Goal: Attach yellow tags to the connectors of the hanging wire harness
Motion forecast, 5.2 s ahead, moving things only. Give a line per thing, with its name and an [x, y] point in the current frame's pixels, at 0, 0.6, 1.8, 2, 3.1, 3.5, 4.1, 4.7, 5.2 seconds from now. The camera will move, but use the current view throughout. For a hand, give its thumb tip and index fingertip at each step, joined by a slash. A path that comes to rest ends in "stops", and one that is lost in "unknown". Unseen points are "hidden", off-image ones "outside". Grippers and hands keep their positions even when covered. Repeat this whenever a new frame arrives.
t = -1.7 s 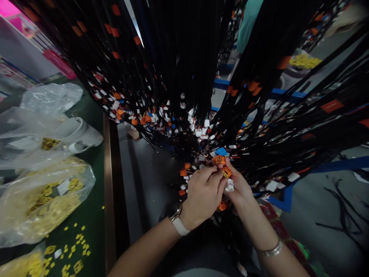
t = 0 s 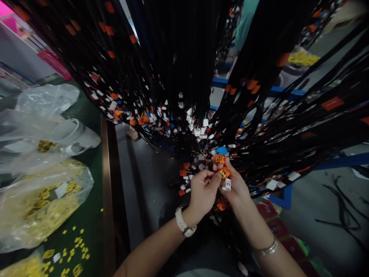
bunch of blue, orange and white connectors: [222, 164] [221, 165] [224, 179] [233, 204] [237, 225] [237, 231] [213, 197] [221, 167] [225, 170]
black cable bundle with white labels: [277, 182] [277, 182] [277, 182] [277, 182] [277, 182] [306, 200] [354, 268] [272, 196] [272, 195]
left hand: [222, 173]/[220, 180] [222, 174]/[217, 181] [188, 160]/[197, 177] [194, 160]/[200, 175] [251, 249]/[244, 216] [240, 246]/[233, 219] [205, 186]/[206, 179] [214, 166]/[222, 163] [241, 194]/[250, 194]
right hand: [224, 156]/[222, 161] [223, 158]/[221, 163] [231, 166]/[222, 172] [240, 194]/[230, 197] unknown

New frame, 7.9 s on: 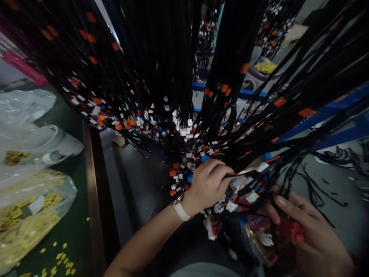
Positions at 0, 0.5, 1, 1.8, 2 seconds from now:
black cable bundle with white labels: [253, 189] [239, 169] [245, 159] [244, 148] [244, 148]
red connector: [293, 231] [262, 202] [260, 198] [233, 172] [236, 172]
left hand: [232, 177]/[234, 175] [228, 151]/[227, 150] [229, 170]/[235, 161] [239, 178]/[234, 169] [242, 178]/[239, 173]
right hand: [272, 195]/[267, 201] [258, 187]/[250, 185] [256, 182]/[244, 170] [232, 161]/[228, 158] [239, 164]/[233, 172]

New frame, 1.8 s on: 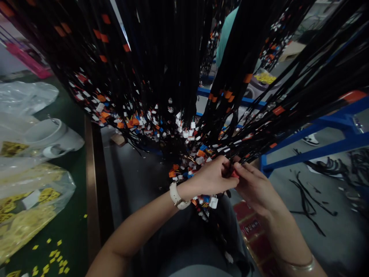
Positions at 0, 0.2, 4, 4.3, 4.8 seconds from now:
right hand: [234, 164]/[230, 160] [241, 167]/[234, 174] [238, 155]/[223, 168] stops

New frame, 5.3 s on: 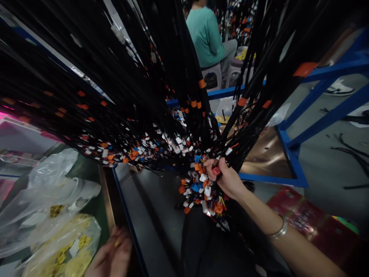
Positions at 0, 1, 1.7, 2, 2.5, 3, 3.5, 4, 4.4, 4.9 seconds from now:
red connector: [216, 171] [206, 167] [210, 168] [209, 168] [211, 169] stops
small yellow tag: [117, 243] hidden [204, 171] [203, 169] [208, 170] [208, 171] [208, 170] [209, 170] [211, 171] [213, 171]
left hand: [130, 231]/[128, 219] [201, 175]/[203, 168] [202, 170]/[205, 167] [203, 171]/[206, 166] [208, 171]/[211, 170] [208, 170]/[212, 172] [208, 170]/[211, 173] [210, 170]/[211, 173] stops
right hand: [221, 156]/[206, 166] [215, 161]/[212, 156] [213, 154]/[210, 158] [213, 154]/[211, 161] [214, 156]/[215, 164] stops

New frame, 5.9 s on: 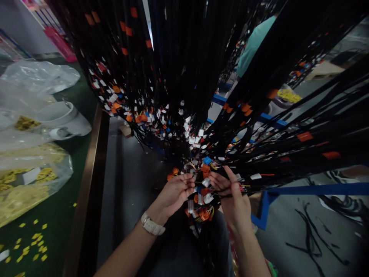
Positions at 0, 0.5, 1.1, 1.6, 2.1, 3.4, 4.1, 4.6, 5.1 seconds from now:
orange and white connector pair: hidden [201, 198] [201, 187] [205, 189] [206, 192] [207, 193] stops
small yellow tag: hidden hidden [185, 174] [193, 183] [195, 188] [200, 187] [203, 189] stops
left hand: [193, 187]/[193, 177] [190, 176]/[195, 177] [187, 175]/[188, 172] [195, 183]/[195, 180] [197, 184]/[193, 185] [201, 187]/[201, 185] [201, 190]/[205, 192] [201, 189]/[205, 194] [204, 194]/[202, 189]
right hand: [235, 182]/[225, 168] [206, 197]/[206, 189] [204, 178]/[207, 179] [207, 176]/[204, 178] [208, 176]/[205, 185] [203, 180]/[205, 185] stops

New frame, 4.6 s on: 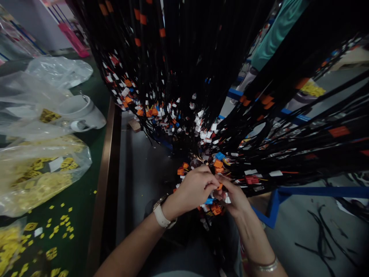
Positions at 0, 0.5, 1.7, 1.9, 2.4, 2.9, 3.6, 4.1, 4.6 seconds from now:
orange and white connector pair: [221, 190] [221, 190] [222, 188] [222, 187] [222, 187] [222, 187] [221, 188] [221, 189] [217, 180]
left hand: [215, 183]/[220, 189] [218, 189]/[216, 184] [220, 187]/[218, 186] [218, 185]/[218, 187] [216, 185]/[217, 188] [215, 186]/[216, 187] [220, 188]/[223, 183] [219, 186]/[222, 182] [211, 186]/[208, 185]
right hand: [215, 176]/[218, 181] [215, 176]/[216, 180] [218, 173]/[220, 175] [218, 172]/[221, 175] [219, 172]/[222, 176] [219, 172]/[223, 178] [218, 175]/[221, 178] [218, 174]/[220, 177] [231, 169]/[216, 164]

